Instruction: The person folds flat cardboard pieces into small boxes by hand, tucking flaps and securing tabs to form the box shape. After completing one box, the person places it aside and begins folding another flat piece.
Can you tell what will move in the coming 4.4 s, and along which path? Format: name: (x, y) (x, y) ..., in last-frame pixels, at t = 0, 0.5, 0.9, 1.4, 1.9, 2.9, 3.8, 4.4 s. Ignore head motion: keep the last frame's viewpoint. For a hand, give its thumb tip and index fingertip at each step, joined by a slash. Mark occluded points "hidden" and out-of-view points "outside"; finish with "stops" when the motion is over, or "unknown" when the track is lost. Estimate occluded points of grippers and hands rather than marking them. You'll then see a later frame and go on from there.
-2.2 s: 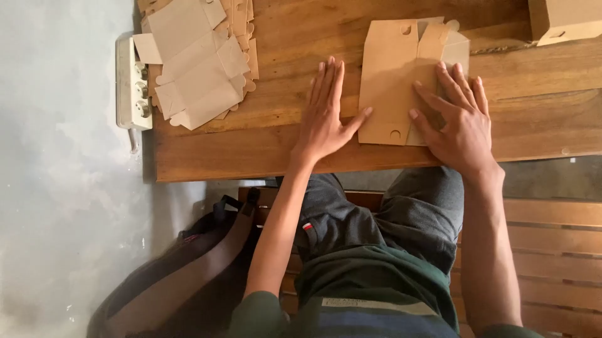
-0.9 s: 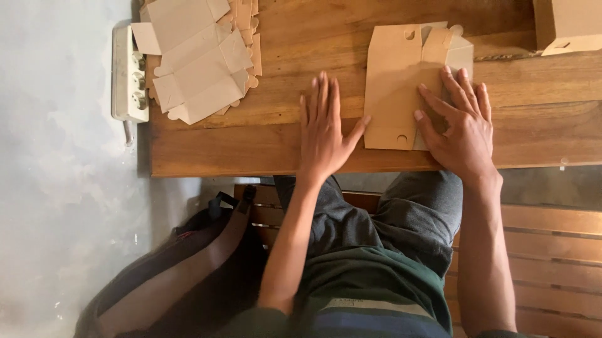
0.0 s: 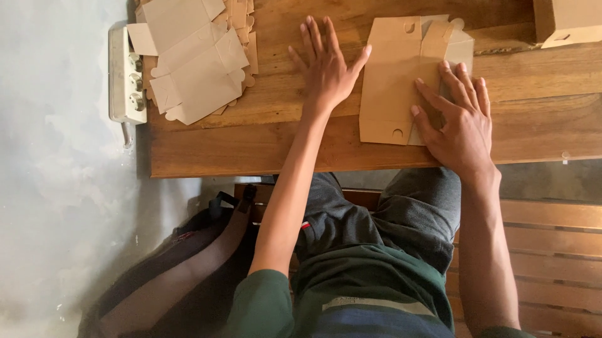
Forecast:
brown cardboard box blank: (410, 81) (410, 81) (410, 83) (410, 81) (409, 82) (405, 93) stops
left hand: (369, 48)/(323, 15) (377, 68)/(341, 17) (373, 116)/(336, 67) (374, 61)/(331, 22) (372, 40)/(332, 7) (376, 130)/(321, 74) (369, 93)/(320, 42) (379, 142)/(326, 83)
right hand: (414, 110)/(416, 80) (416, 109)/(417, 80) (415, 109)/(417, 82) (415, 113)/(411, 91) (414, 112)/(411, 89) (415, 114)/(410, 100) stops

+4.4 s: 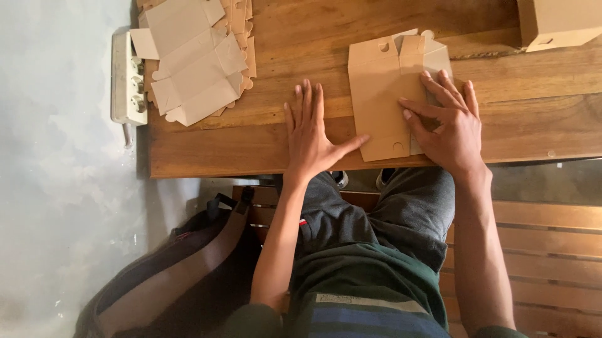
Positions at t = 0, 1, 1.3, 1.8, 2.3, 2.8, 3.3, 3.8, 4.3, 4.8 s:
brown cardboard box blank: (396, 95) (397, 95) (399, 95) (397, 95) (397, 95) (411, 90) (406, 90) (376, 87) (355, 45) (333, 36)
left hand: (371, 141)/(319, 84) (356, 91)/(312, 47) (366, 120)/(319, 76) (368, 131)/(319, 87) (360, 76)/(314, 37) (434, 79)/(400, 14) (399, 64)/outside (391, 138)/(392, 87) (381, 123)/(378, 51) (381, 116)/(368, 45)
right hand: (405, 113)/(400, 100) (406, 113)/(401, 99) (406, 113)/(401, 100) (407, 113)/(402, 100) (406, 115)/(420, 85) (439, 118)/(463, 60) (437, 108)/(461, 61) (457, 95)/(457, 73) (441, 62)/(434, 44) (402, 60)/outside

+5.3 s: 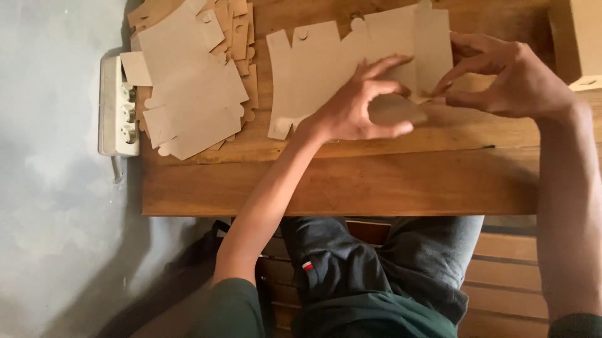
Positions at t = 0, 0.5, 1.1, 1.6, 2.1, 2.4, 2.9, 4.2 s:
brown cardboard box blank: (357, 68) (371, 59) (360, 62) (358, 62) (357, 61) (356, 60) (358, 59) (379, 63)
left hand: (407, 132)/(409, 106) (393, 72)/(399, 80) (404, 84)/(409, 86) (406, 80)/(409, 89) (408, 85)/(412, 88) (410, 85)/(413, 87) (412, 88)/(410, 92) (395, 100)/(391, 101)
right hand: (440, 99)/(434, 92) (451, 72)/(452, 66) (420, 84)/(426, 76) (419, 88)/(434, 75) (419, 86)/(433, 77) (414, 94)/(425, 81) (413, 98)/(427, 81) (424, 75)/(429, 74)

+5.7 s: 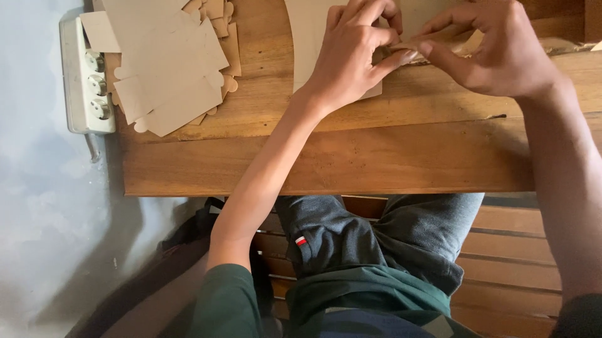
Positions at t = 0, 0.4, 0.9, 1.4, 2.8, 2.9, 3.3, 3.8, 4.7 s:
brown cardboard box blank: (386, 33) (387, 33) (386, 33) (389, 31) outside outside outside outside outside
left hand: (418, 54)/(396, 60) (409, 67)/(395, 65) (416, 64)/(400, 64) (413, 57)/(389, 61) (315, 24)/(320, 38) (298, 7)/(323, 11) (366, 0)/outside (386, 98)/(380, 54) (349, 63)/(328, 65)
right hand: (417, 46)/(423, 38) (422, 47)/(425, 46) (416, 50)/(420, 53) (418, 50)/(423, 51) (466, 17)/outside (458, 27)/outside (428, 60)/(415, 60) (382, 72)/(389, 69) (368, 41)/(371, 47)

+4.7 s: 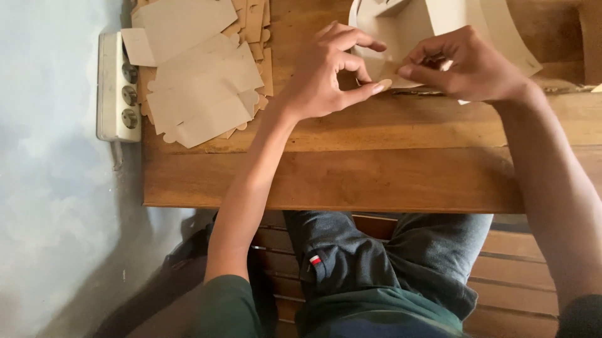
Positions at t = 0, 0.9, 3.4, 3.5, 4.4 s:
brown cardboard box blank: (419, 36) (421, 46) (404, 51) (403, 52) (411, 55)
left hand: (386, 90)/(364, 91) (386, 82)/(376, 82) (386, 72)/(384, 73) (386, 74)/(385, 75) (398, 84)/(399, 88)

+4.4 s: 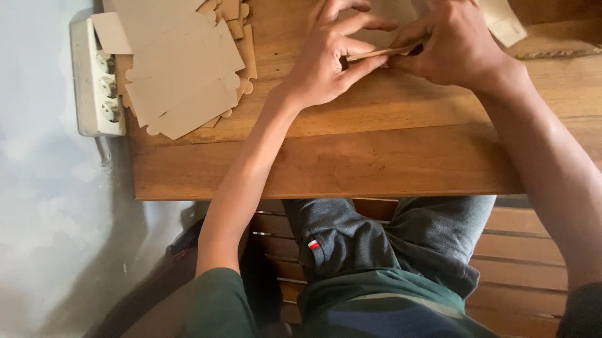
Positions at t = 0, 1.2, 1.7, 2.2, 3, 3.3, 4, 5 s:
brown cardboard box blank: (404, 23) (405, 25) (404, 22) (404, 27) (401, 31) (393, 32) (394, 35) (398, 33)
left hand: (389, 58)/(392, 62) (382, 51)/(383, 56) (383, 51)/(382, 56) (383, 51)/(381, 56) (388, 62)/(381, 58) (363, 69)/(348, 62) (369, 70)/(349, 70) (376, 67)/(354, 67)
right hand: (391, 60)/(393, 50) (385, 55)/(390, 47) (387, 48)/(392, 46) (390, 56)/(394, 53) (398, 56)/(395, 46) (396, 55)/(405, 47) (404, 63)/(405, 50) (399, 61)/(400, 51)

